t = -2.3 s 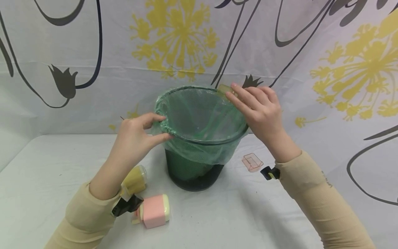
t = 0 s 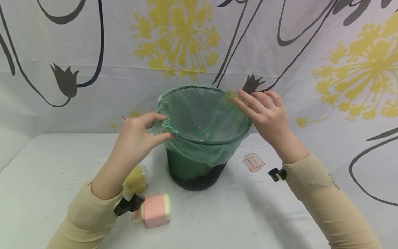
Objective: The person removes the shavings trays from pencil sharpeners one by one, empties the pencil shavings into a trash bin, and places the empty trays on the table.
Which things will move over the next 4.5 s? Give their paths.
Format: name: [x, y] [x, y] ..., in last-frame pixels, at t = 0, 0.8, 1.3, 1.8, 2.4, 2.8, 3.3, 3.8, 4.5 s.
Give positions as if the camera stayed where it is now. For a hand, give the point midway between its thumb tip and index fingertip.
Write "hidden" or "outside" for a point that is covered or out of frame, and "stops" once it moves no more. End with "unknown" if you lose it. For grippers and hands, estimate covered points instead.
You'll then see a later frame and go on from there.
clear yellow shavings tray: [235, 98] [236, 98] [238, 98] [243, 96] [250, 96] [257, 97] [264, 101] [272, 107] [275, 118]
right hand: [245, 99] [246, 99] [249, 98] [255, 94] [266, 94] [271, 96] [275, 102] [280, 109] [284, 121]

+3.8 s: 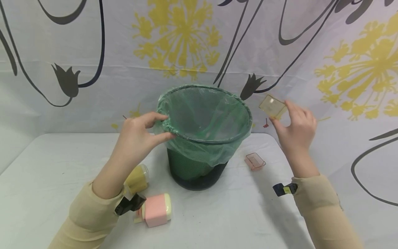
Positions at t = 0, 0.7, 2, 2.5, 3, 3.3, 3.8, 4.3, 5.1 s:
clear yellow shavings tray: [273, 107] [277, 117] [278, 139] [277, 144] [276, 149] [274, 151] [274, 154] [273, 156] [272, 158]
right hand: [281, 109] [285, 121] [286, 142] [285, 147] [284, 151] [283, 154] [282, 157] [281, 159] [281, 162]

